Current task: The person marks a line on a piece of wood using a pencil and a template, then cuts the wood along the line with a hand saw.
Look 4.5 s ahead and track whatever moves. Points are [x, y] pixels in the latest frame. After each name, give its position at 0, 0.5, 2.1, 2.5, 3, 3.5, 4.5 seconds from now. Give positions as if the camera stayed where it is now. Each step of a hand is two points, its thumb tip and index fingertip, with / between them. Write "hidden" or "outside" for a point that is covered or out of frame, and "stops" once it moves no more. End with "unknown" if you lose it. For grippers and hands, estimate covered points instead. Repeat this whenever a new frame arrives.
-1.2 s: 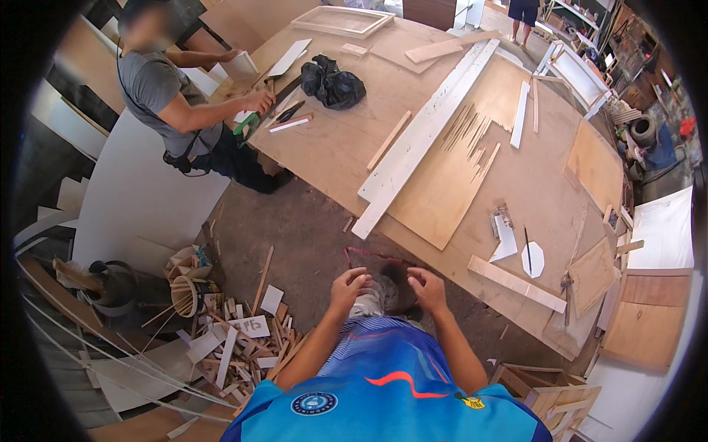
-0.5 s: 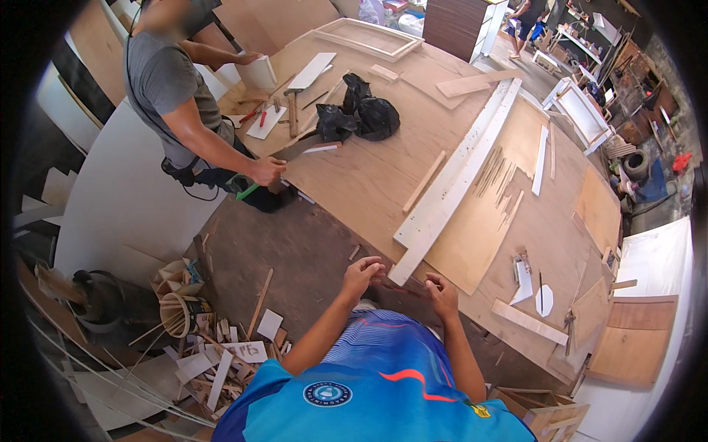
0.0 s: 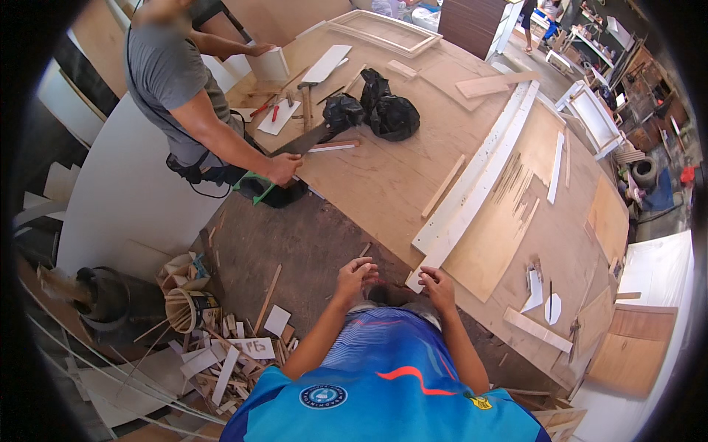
hand saw with green handle: [293, 149] [293, 149] [412, 174] [535, 259] [583, 383] [579, 388] [589, 393]
flat light wood strip: [538, 330] [538, 330] [538, 330] [538, 330] [538, 330] [544, 342] [559, 323]
left hand: [368, 264]/[371, 259] [358, 275]/[361, 270] [356, 191]/[359, 187] [454, 299]/[463, 303] [483, 342]/[493, 327] [495, 320]/[507, 311] [506, 357]/[507, 341]
right hand: [423, 274]/[422, 268] [407, 265]/[404, 260] [406, 229]/[412, 222] [464, 310]/[471, 298] [523, 403]/[522, 406] [527, 411]/[526, 414] [543, 406]/[543, 407]

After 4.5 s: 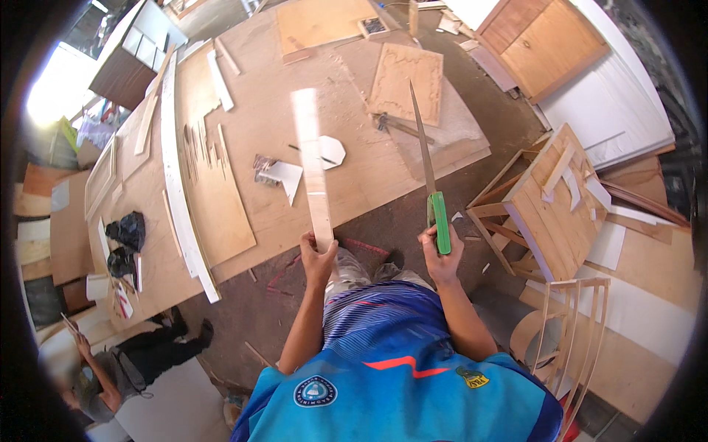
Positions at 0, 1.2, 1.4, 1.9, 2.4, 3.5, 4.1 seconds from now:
hand saw with green handle: [429, 175] [389, 250] [393, 273] [387, 309] [358, 286] [347, 270] [348, 270]
flat light wood strip: [313, 169] [314, 223] [321, 220] [337, 219] [335, 218] [331, 209] [330, 208]
left hand: [337, 242]/[320, 232] [331, 256]/[352, 238] [333, 252]/[353, 239] [341, 242]/[360, 229] [340, 232]/[359, 222] [344, 237]/[362, 226] [346, 237]/[362, 228]
right hand: [427, 235]/[430, 237] [370, 284]/[376, 281] [369, 306]/[375, 310] [346, 341]/[343, 346] [314, 317]/[311, 320] [307, 292]/[306, 294] [308, 292]/[308, 293]

